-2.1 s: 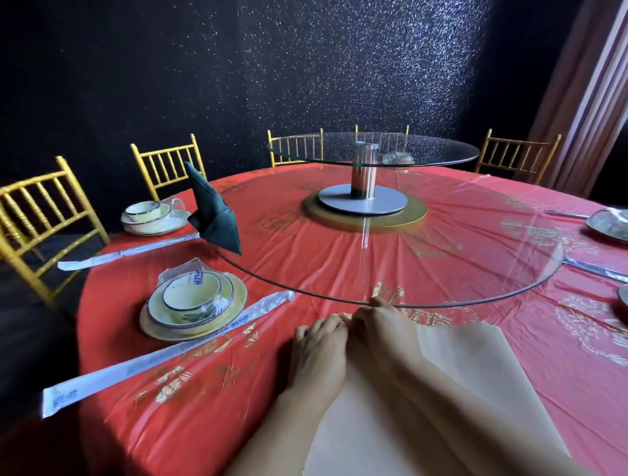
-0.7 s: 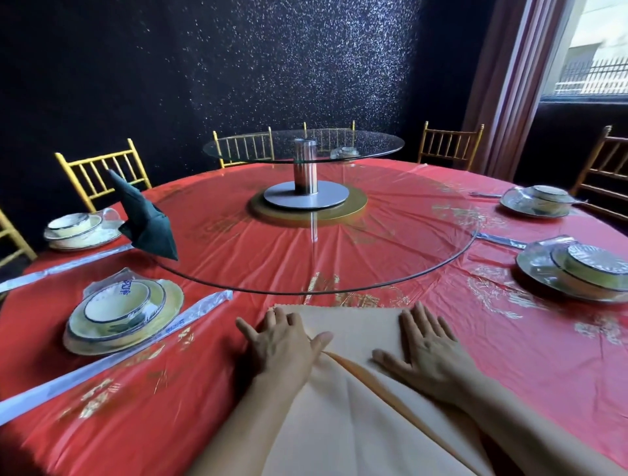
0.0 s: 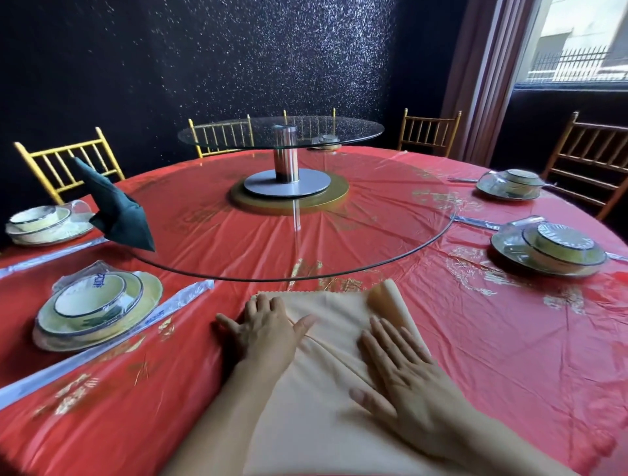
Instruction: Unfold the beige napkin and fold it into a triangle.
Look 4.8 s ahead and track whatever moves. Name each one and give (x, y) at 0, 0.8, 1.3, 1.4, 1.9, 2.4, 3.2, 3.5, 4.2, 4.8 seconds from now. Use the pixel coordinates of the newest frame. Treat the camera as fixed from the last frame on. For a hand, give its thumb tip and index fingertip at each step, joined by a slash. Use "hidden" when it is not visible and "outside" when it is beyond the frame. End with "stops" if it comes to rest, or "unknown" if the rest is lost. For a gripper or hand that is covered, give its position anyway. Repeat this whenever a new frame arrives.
beige cloth napkin: (334, 383) (357, 374) (323, 376) (322, 374) (319, 373) (321, 369) (318, 361) (310, 344) (329, 245) (359, 189)
left hand: (315, 311)/(278, 299) (312, 311)/(279, 299) (263, 301)/(270, 289) (248, 297)/(251, 284) (257, 298)/(257, 300) (266, 297)/(261, 295) (266, 282)/(258, 280) (288, 238)/(276, 238) (234, 2)/(287, 77) (247, 212)/(219, 124)
right hand: (348, 375)/(369, 346) (375, 307)/(396, 278) (294, 316)/(286, 308) (290, 322)/(284, 317) (284, 315)/(272, 307) (286, 316)/(271, 305) (291, 306)/(279, 299) (284, 239)/(289, 238) (265, 95)/(292, 102) outside

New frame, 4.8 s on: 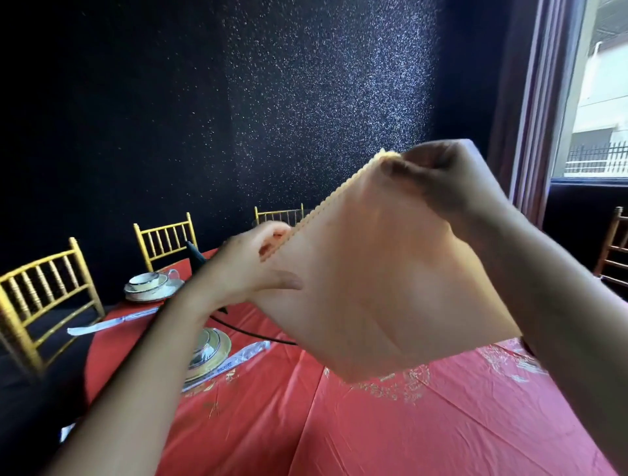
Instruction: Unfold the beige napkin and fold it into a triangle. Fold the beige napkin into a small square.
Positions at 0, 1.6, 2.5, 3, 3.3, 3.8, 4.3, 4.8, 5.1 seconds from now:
beige cloth napkin: (383, 280) (364, 379) (364, 381) (361, 385) (361, 385) (358, 361) (358, 361) (372, 422) (379, 422)
left hand: (316, 289)/(302, 237) (382, 435)/(360, 433) (335, 415)/(319, 376) (311, 440)/(319, 428) (306, 402)/(319, 404) (311, 352)/(315, 354) (310, 348)/(313, 350) (323, 382)/(330, 377) (378, 422)/(372, 384)
right hand: (377, 162)/(382, 181) (413, 418)/(407, 360) (342, 431)/(359, 438) (371, 422)/(353, 386) (452, 444)/(410, 401) (410, 363)/(420, 374) (403, 357)/(408, 359) (423, 415)/(432, 418) (397, 388)/(399, 368)

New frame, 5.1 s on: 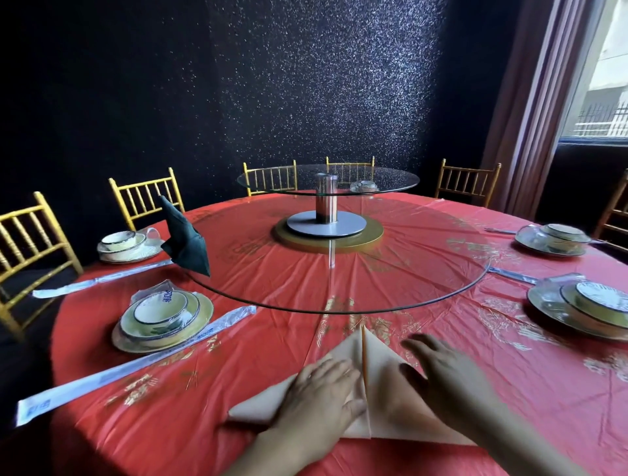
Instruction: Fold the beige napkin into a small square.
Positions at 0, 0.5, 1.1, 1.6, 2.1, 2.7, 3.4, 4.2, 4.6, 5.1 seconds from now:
beige cloth napkin: (373, 395) (355, 403) (367, 397) (366, 390) (380, 393) (378, 394) (374, 388) (396, 401) (353, 401) (344, 400)
left hand: (372, 398)/(366, 354) (363, 402)/(346, 355) (365, 379)/(365, 351) (374, 381)/(365, 351) (382, 377)/(376, 348) (381, 376)/(376, 346) (382, 377)/(384, 361) (400, 402)/(415, 379) (388, 350)/(393, 343) (379, 358)/(386, 334)
right hand: (394, 359)/(396, 338) (349, 358)/(344, 327) (364, 352)/(362, 325) (376, 392)/(380, 397) (399, 415)/(411, 406) (387, 394)/(388, 344) (387, 408)/(372, 395) (448, 380)/(461, 375) (380, 406)/(369, 385) (346, 418)/(351, 424)

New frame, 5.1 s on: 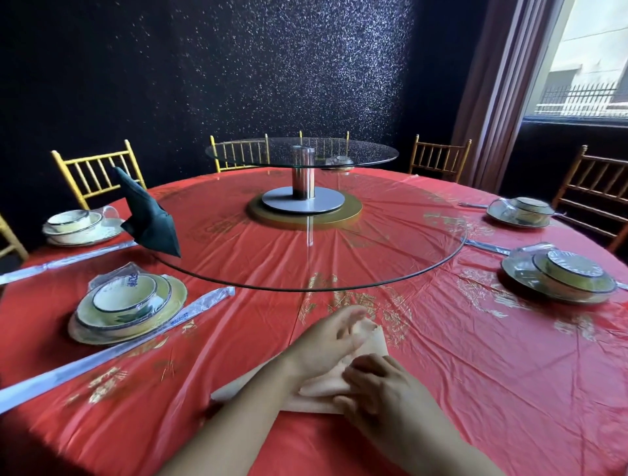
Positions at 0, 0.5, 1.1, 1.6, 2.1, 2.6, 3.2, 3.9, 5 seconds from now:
beige cloth napkin: (334, 378) (333, 354) (333, 368) (332, 352) (332, 351) (328, 342) (332, 366) (329, 370) (357, 368)
left hand: (368, 334)/(374, 309) (345, 398)/(355, 393) (324, 423)/(323, 420) (381, 412)/(377, 346) (382, 411)/(376, 348) (380, 411)/(372, 360) (322, 441)/(324, 407) (286, 393)/(259, 380) (339, 404)/(343, 402)
right hand: (337, 396)/(342, 401) (360, 373)/(364, 340) (380, 400)/(363, 329) (381, 399)/(364, 323) (390, 385)/(363, 321) (371, 395)/(363, 373) (367, 439)/(331, 415) (345, 444)/(319, 410) (377, 379)/(375, 371)

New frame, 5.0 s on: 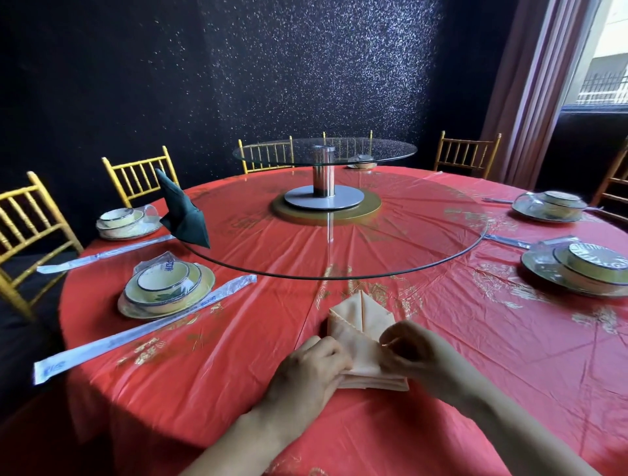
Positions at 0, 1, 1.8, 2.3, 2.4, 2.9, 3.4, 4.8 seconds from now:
beige cloth napkin: (363, 345) (371, 337) (367, 346) (366, 347) (365, 345) (370, 340) (369, 330) (373, 341)
left hand: (346, 375)/(349, 374) (373, 352)/(386, 342) (355, 357)/(354, 349) (351, 356)/(352, 345) (355, 344)/(360, 340) (364, 340)/(368, 338) (388, 356)/(387, 358) (396, 375)/(391, 360)
right hand: (382, 356)/(379, 349) (377, 371)/(391, 365) (379, 342)/(372, 343) (372, 340)/(375, 342) (376, 339)/(376, 340) (382, 351)/(378, 355) (393, 337)/(386, 339) (408, 378)/(393, 364)

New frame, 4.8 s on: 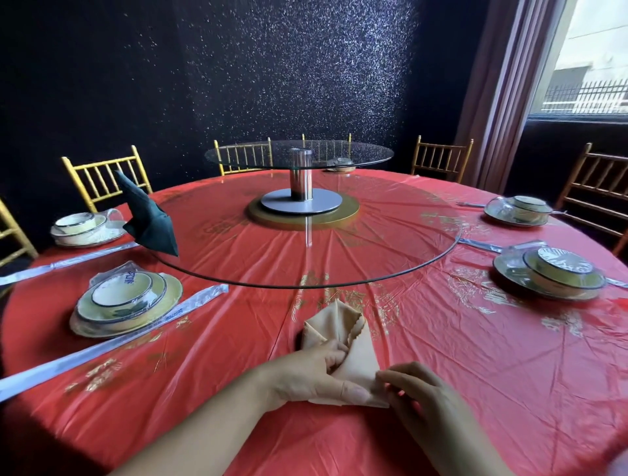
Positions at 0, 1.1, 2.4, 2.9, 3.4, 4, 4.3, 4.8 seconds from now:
beige cloth napkin: (348, 355) (349, 358) (342, 356) (341, 355) (342, 348) (348, 345) (350, 341) (348, 346)
left hand: (372, 391)/(367, 374) (363, 405)/(361, 381) (324, 399)/(321, 379) (316, 394)/(328, 361) (310, 386)/(323, 384) (325, 378)/(328, 378) (322, 366)/(332, 363) (327, 373)/(311, 361)
right hand: (384, 394)/(369, 379) (359, 343)/(352, 339) (356, 382)/(354, 394) (338, 398)/(357, 398) (349, 390)/(354, 392) (358, 382)/(357, 390) (351, 380)/(356, 391) (359, 361)/(356, 386)

